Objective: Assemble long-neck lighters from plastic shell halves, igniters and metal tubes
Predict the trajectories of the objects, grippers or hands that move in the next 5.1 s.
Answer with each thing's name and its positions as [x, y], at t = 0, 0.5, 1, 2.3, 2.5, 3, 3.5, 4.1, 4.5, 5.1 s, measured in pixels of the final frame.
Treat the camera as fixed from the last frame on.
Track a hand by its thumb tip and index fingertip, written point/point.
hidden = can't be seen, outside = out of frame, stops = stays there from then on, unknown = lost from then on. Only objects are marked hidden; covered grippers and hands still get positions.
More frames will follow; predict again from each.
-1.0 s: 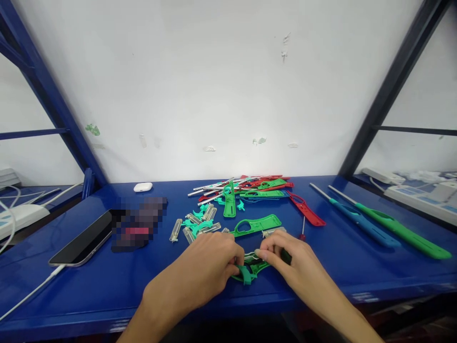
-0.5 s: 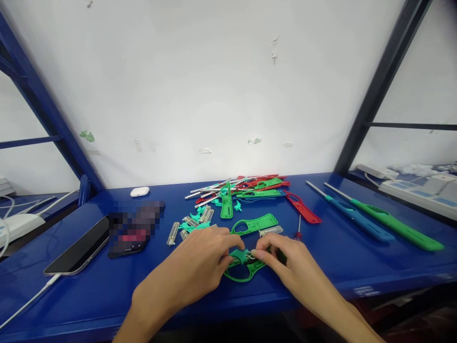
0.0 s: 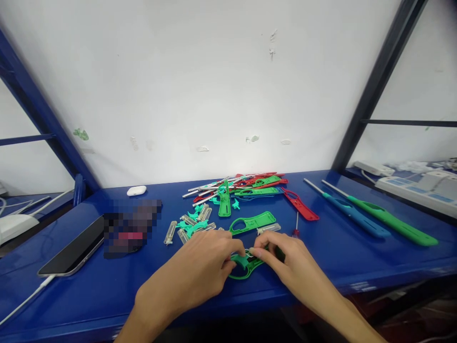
green lighter body half with metal tube: [250, 267] [251, 265] [250, 263] [248, 253] [247, 253] [248, 253] [249, 253] [249, 255] [246, 255] [246, 259]
teal plastic trigger: [241, 260] [246, 263] [246, 261] [243, 247] [243, 247] [243, 247] [245, 247] [244, 249] [242, 249] [243, 254]
left hand: [230, 259]/[234, 271] [231, 259]/[256, 245] [234, 261]/[264, 229] [228, 240]/[240, 248] [222, 240]/[239, 249] [215, 244]/[236, 250] [237, 248]/[238, 255] [232, 247]/[237, 256] [210, 246]/[218, 245] [210, 245]/[218, 253]
right hand: [251, 248]/[254, 257] [252, 248]/[256, 257] [254, 249]/[259, 256] [255, 249]/[254, 247] [254, 250]/[253, 249] [255, 249]/[254, 249] [259, 246]/[255, 249] [263, 248]/[251, 244] [251, 263]/[244, 243] [251, 266]/[243, 244]

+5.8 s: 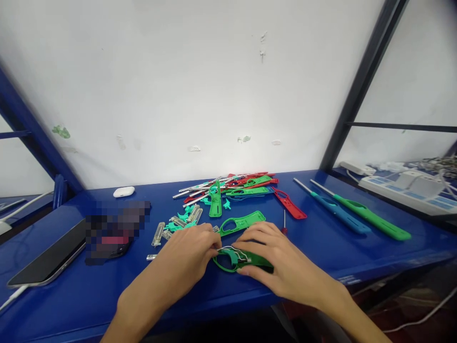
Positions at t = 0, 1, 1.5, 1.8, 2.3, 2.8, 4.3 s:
clear plastic fuel tank: [258, 228] [258, 228] [258, 228] [258, 228] [258, 228] [259, 231] [265, 243]
left hand: [210, 246]/[218, 258] [213, 248]/[221, 262] [207, 254]/[221, 266] [218, 262]/[233, 258] [229, 265]/[233, 261] [231, 264]/[231, 262] [241, 244]/[238, 251]
right hand: [241, 271]/[230, 252] [243, 269]/[234, 258] [244, 268]/[235, 259] [245, 267]/[235, 259] [249, 248]/[243, 242] [257, 232]/[252, 228] [265, 234]/[253, 242]

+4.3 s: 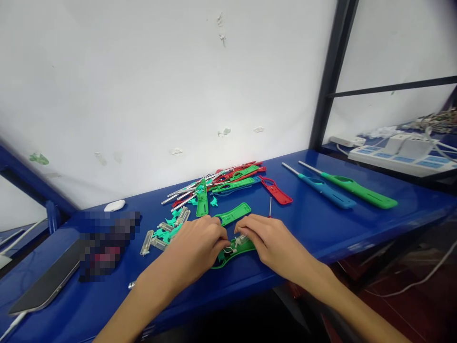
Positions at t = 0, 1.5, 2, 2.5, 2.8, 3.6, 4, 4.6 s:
green lighter body half with metal tube: [228, 255] [227, 256] [231, 252] [235, 249] [237, 247] [232, 250] stops
clear plastic fuel tank: [241, 238] [243, 237] [245, 235] [246, 234] [246, 234] [244, 230] stops
left hand: [225, 241]/[224, 248] [220, 241]/[220, 249] [216, 237]/[220, 249] unknown

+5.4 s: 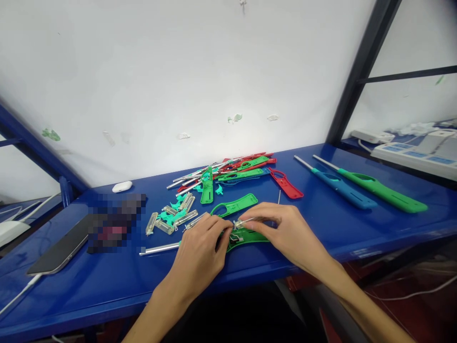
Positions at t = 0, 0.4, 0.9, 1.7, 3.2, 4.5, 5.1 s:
left hand: [230, 227]/[234, 230] [230, 228]/[235, 229] [230, 227]/[234, 230] [230, 227]/[235, 231] [233, 245]/[240, 231] [232, 242]/[242, 232] [233, 242]/[242, 238]
right hand: [243, 222]/[238, 224] [244, 221]/[238, 223] [244, 222]/[238, 225] [245, 221]/[240, 224] [249, 228]/[245, 231] stops

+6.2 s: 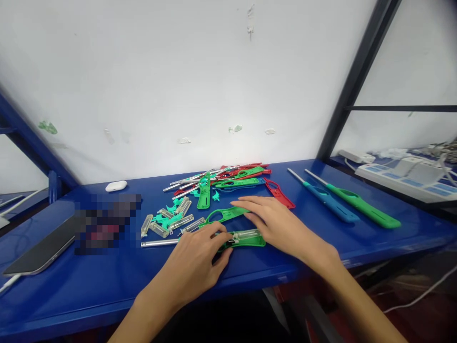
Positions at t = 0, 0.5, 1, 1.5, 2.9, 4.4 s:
green lighter body half with metal tube: [234, 241] [225, 244] [225, 244] [222, 248] [224, 248] [218, 243]
green shell cover half: [231, 213] [233, 209] [232, 227] [229, 239] [231, 239] [226, 235]
left hand: [228, 247]/[233, 244] [207, 226]/[219, 207] [199, 233]/[211, 218] [195, 243]/[206, 237] [200, 239]/[211, 233] [191, 241]/[197, 242]
right hand: [248, 215]/[232, 205] [253, 211]/[238, 203] [243, 234]/[235, 218] [241, 244]/[237, 234] [244, 243]/[239, 232] [240, 237]/[232, 223]

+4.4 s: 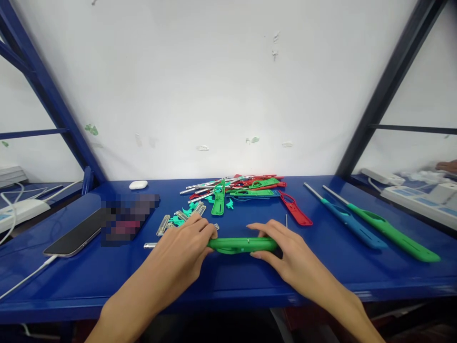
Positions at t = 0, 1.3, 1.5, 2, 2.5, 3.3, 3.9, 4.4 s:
green lighter body half with metal tube: [234, 250] [238, 248] [238, 249] [241, 253] [242, 243] [250, 258] [248, 254] [250, 260]
green shell cover half: [240, 243] [247, 243] [248, 244] [250, 249] [253, 237] [259, 255] [261, 250] [260, 258]
left hand: [206, 244]/[212, 246] [217, 243]/[232, 240] [225, 248]/[236, 238] [230, 250]/[240, 248] [228, 243]/[245, 224] [245, 252]/[261, 250] [239, 250]/[256, 247] [244, 251]/[262, 251]
right hand: [255, 247]/[248, 232] [259, 252]/[256, 240] [262, 254]/[258, 243] [267, 260]/[261, 249] [261, 251]/[259, 229] [265, 263]/[259, 249] [261, 267]/[263, 239] [267, 267]/[262, 253]

